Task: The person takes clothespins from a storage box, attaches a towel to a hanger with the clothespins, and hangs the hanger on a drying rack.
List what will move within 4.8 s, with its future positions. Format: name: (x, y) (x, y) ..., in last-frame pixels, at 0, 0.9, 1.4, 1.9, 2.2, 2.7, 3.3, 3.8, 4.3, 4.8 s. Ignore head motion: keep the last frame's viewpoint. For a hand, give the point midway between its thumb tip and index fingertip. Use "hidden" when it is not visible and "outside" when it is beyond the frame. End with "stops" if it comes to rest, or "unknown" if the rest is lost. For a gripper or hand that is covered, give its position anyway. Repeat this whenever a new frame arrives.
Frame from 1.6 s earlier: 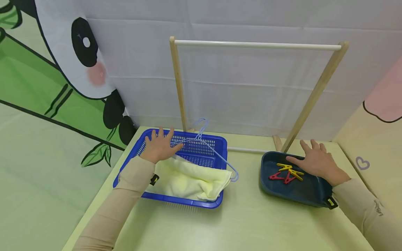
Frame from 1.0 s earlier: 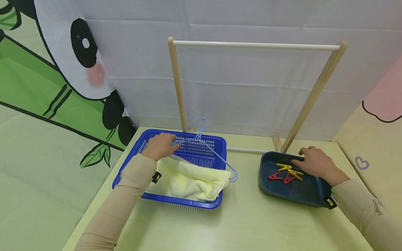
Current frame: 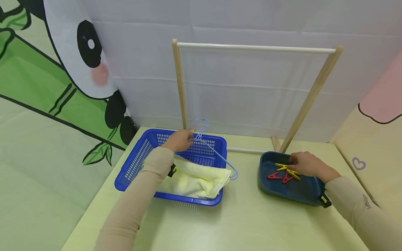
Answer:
light blue wire hanger: (197, 144) (197, 144) (197, 144) (198, 143) (198, 144) (197, 143) (196, 142) (195, 141) (193, 139) (189, 137)
left hand: (188, 140) (192, 142) (189, 142) (192, 138) (192, 138) (190, 139) (188, 136) (188, 136) (186, 133) (184, 129)
right hand: (281, 166) (275, 174) (271, 175) (272, 175) (270, 176) (268, 178) (270, 181) (270, 180) (272, 179) (273, 179)

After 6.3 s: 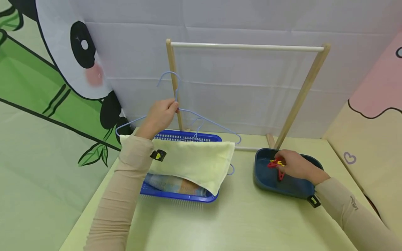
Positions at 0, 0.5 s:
red clothespin: (273, 164) (270, 154)
right hand: (269, 163) (264, 153)

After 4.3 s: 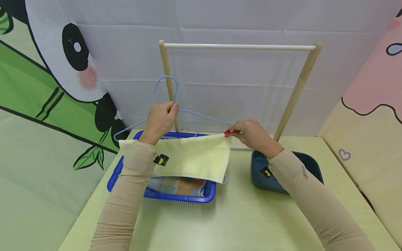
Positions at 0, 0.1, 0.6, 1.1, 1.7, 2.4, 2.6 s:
left hand: (170, 111) (170, 111) (169, 111) (170, 111) (173, 110) (169, 104) (169, 102)
right hand: (223, 134) (223, 134) (222, 133) (222, 133) (221, 132) (239, 130) (246, 135)

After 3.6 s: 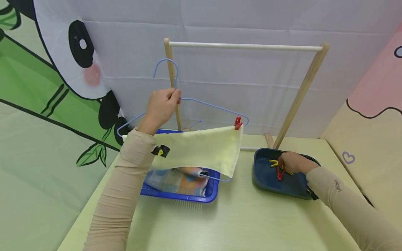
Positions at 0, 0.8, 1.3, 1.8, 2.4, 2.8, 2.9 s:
light blue wire hanger: (180, 107) (186, 109) (187, 104) (188, 102) (193, 103) (193, 101) (195, 99)
pale yellow towel: (185, 150) (191, 150) (195, 147) (199, 144) (205, 144) (207, 143) (209, 142)
red clothespin: (238, 123) (242, 123) (245, 114) (249, 108) (253, 109) (255, 104) (257, 103)
left hand: (174, 98) (182, 100) (182, 95) (183, 93) (190, 95) (190, 93) (191, 91)
right hand: (275, 167) (281, 171) (283, 172) (284, 175) stops

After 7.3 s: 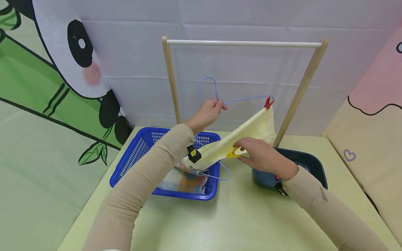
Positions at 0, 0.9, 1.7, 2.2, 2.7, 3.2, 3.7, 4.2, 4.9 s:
red clothespin: (269, 103) (272, 108) (274, 109) stops
yellow clothespin: (234, 153) (221, 158) (212, 164) (208, 166) (204, 167) (201, 164) stops
left hand: (219, 106) (218, 113) stops
right hand: (230, 155) (215, 160) (208, 165) (204, 168) (202, 167) (199, 164) (197, 165) stops

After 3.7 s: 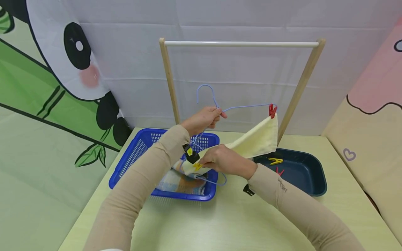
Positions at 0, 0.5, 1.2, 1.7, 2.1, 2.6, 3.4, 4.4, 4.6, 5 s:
pale yellow towel: (235, 147) (235, 148) (234, 148) (234, 148) (234, 143) (225, 154) (228, 151) (230, 150) stops
right hand: (196, 167) (194, 168) (195, 168) (197, 164) (206, 161) (224, 149) (245, 130) (255, 119) (256, 118) (258, 116)

